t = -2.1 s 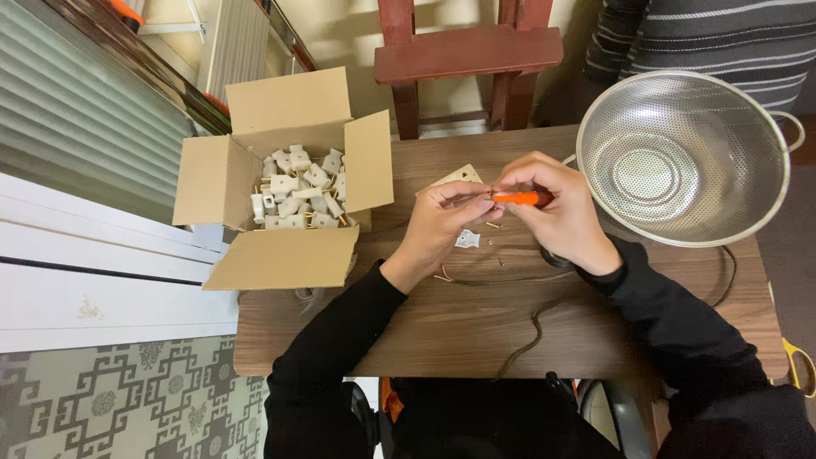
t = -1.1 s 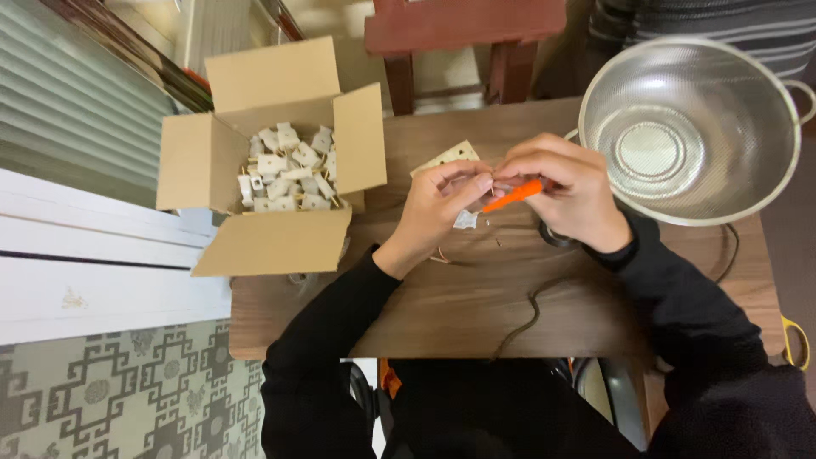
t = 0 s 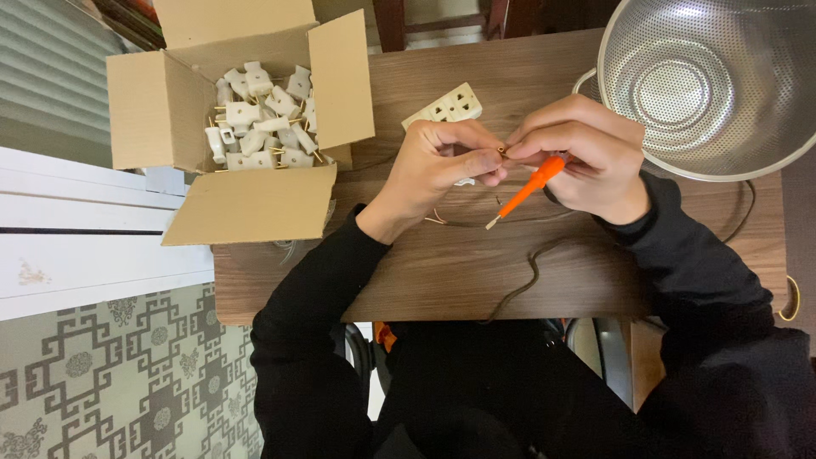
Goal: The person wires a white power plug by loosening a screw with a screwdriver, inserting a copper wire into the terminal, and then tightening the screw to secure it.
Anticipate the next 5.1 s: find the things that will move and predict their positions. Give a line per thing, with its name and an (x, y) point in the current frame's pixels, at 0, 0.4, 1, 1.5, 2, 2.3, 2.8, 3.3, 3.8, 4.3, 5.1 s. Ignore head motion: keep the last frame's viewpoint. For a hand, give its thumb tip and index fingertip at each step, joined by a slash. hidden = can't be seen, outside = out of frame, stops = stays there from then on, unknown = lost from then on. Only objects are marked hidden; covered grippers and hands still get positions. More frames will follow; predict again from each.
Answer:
orange screwdriver: (537, 181) (532, 179) (543, 172) (600, 91) (587, 110) (585, 111) (584, 113) stops
brass plug pin: (502, 152) (503, 148) (499, 133) (472, 102) (474, 106) (476, 107) (480, 110) (481, 116) stops
left hand: (504, 162)/(506, 151) (504, 156)/(509, 148) (497, 143)/(508, 141) (470, 113)/(480, 108) (473, 116)/(483, 111) (472, 115)/(483, 111) (476, 118)/(484, 112) (477, 117)/(487, 117) (468, 115)/(482, 111) (468, 114)/(482, 111) (476, 124)/(488, 115)
right hand: (503, 143)/(512, 158) (507, 139)/(513, 154) (510, 139)/(508, 132) (601, 95)/(616, 63) (573, 104)/(584, 100) (571, 105)/(580, 100) (575, 116)/(583, 99) (576, 119)/(582, 110) (582, 117)/(584, 110) (581, 112)/(583, 109) (586, 111)/(589, 112)

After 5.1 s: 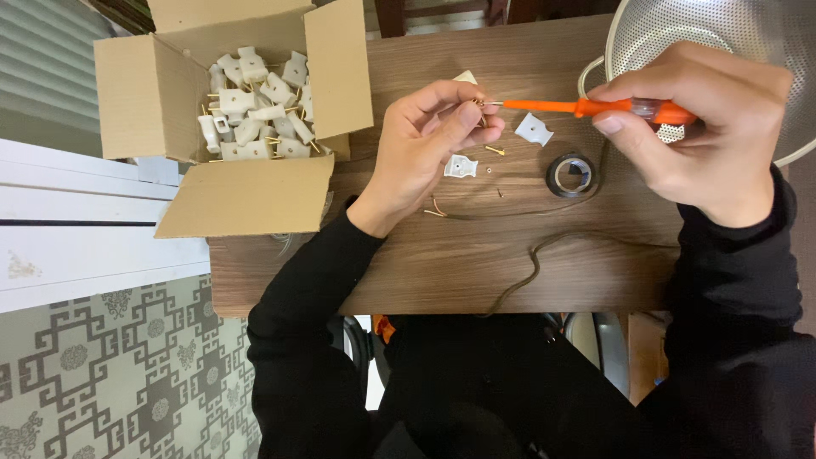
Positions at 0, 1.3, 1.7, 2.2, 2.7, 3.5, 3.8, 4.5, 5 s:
orange screwdriver: (594, 108) (596, 114) (596, 114) (593, 113) (590, 114) (613, 73) (580, 100) (553, 138) (548, 148)
brass plug pin: (481, 110) (480, 104) (480, 101) (475, 100) (473, 99) (479, 114) (498, 134) (508, 139) (507, 140)
left hand: (478, 114)/(491, 104) (481, 115)/(487, 100) (483, 116)/(489, 100) (476, 113)/(481, 102) (477, 115)/(481, 100) (486, 127)/(488, 122) (500, 146)/(505, 141) (508, 155)/(517, 143) (507, 155)/(511, 145)
right hand: (594, 101)/(597, 102) (593, 110)/(601, 105) (596, 110)/(604, 105) (585, 132)/(596, 105) (583, 124)/(594, 101) (634, 89)/(622, 46) (562, 113)/(569, 109) (523, 134)/(525, 139) (525, 135)/(528, 138)

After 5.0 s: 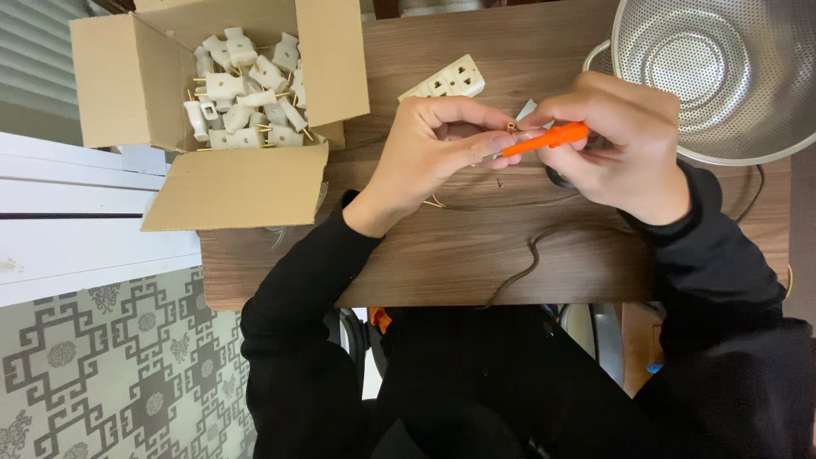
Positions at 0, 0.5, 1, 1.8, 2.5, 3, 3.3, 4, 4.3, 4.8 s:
orange screwdriver: (553, 136) (549, 137) (544, 110) (549, 90) (548, 87) (595, 74) (605, 102) (597, 97) (598, 92) (593, 98)
brass plug pin: (511, 128) (510, 128) (510, 121) (512, 117) (508, 122) (481, 98) (479, 99) (481, 95) (484, 91) (480, 88)
left hand: (511, 144)/(515, 133) (508, 143)/(512, 135) (510, 139)/(513, 128) (511, 137)/(516, 123) (509, 136)/(514, 132) (485, 110)/(495, 108) (483, 110)/(489, 118) (483, 106)/(489, 112) (483, 105)/(490, 99) (482, 103)/(488, 88)
right hand: (530, 123)/(533, 126) (535, 119)/(532, 127) (521, 126)/(532, 121) (522, 121)/(532, 128) (514, 121)/(537, 116) (600, 89)/(571, 69) (600, 94)/(616, 87) (593, 91)/(601, 89) (600, 97)/(600, 79) (596, 102)/(596, 95)

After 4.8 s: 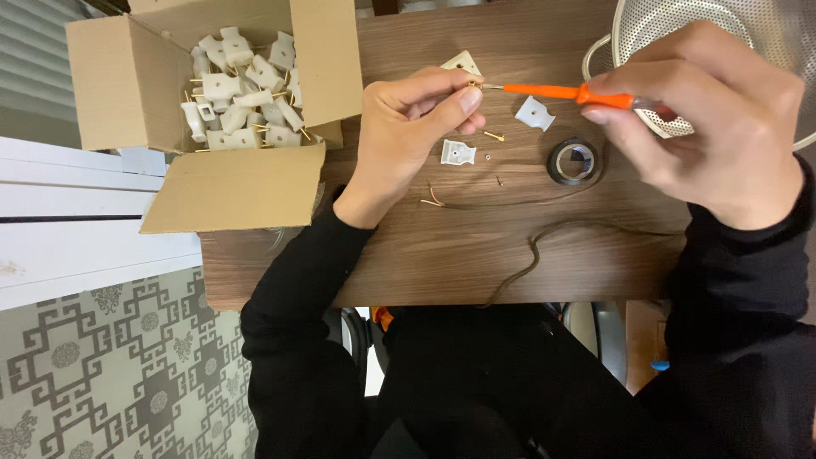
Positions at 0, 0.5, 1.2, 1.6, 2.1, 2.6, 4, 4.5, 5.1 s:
orange screwdriver: (589, 94) (599, 91) (600, 84) (611, 83) (604, 85) (609, 77) (612, 79) (600, 77) (599, 74)
right hand: (592, 98)/(593, 91) (589, 105)/(611, 84) (604, 86)/(626, 74) (616, 90)/(638, 70) (617, 92)/(643, 64) (624, 71)/(646, 64) (623, 72)/(655, 68) (607, 69)/(627, 63) (601, 71)/(622, 63)

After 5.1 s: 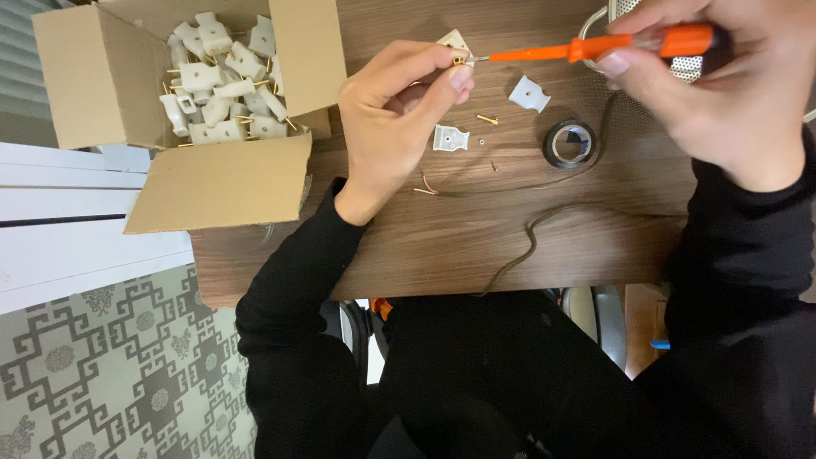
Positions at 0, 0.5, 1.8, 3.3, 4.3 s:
orange screwdriver: (597, 47) (710, 67) (538, 124) (494, 136) (495, 139)
brass plug pin: (459, 60) (471, 105) hidden hidden hidden
brass plug pin: (487, 119) (487, 119) (484, 114) (448, 139) hidden
left hand: (466, 77)/(467, 68) (467, 117)/(479, 108) (424, 144)/(434, 128) (468, 169)/(452, 137) (449, 141)/(448, 143)
right hand: (600, 44)/(621, 35) (703, 62)/(689, 54) (508, 130)/(502, 115) (487, 141)/(467, 135) (467, 155)/(463, 134)

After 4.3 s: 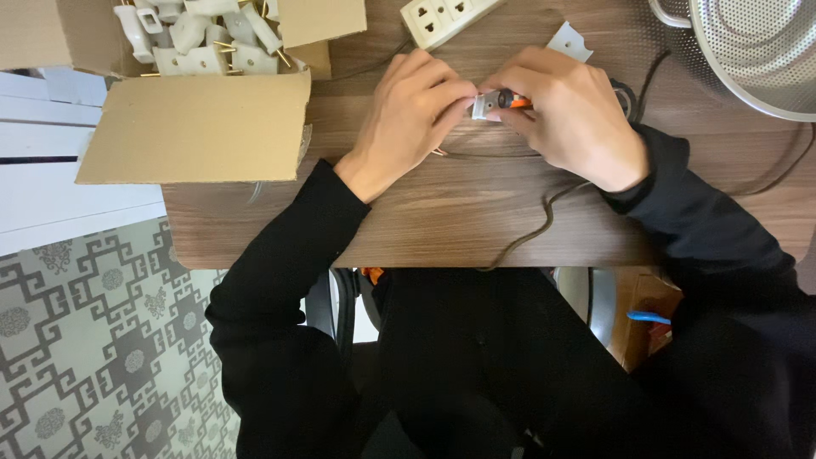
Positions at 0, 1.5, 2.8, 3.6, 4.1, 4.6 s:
orange screwdriver: (525, 101) (572, 97) (565, 97) (567, 99) (568, 102) (575, 93)
brass plug pin: hidden (448, 93) hidden hidden (475, 100) (476, 94)
white plug shell half with inner slots: (486, 107) (493, 102) stops
left hand: (473, 98)/(471, 101) (450, 106)/(449, 92) (473, 116)/(485, 111) (473, 116)/(483, 109) (472, 110)/(483, 93) (470, 103)/(480, 92)
right hand: (491, 117)/(489, 91) (503, 125)/(499, 110) (498, 121)/(495, 108) (496, 120)/(497, 106) (532, 82)/(527, 75) (513, 99)/(517, 102)

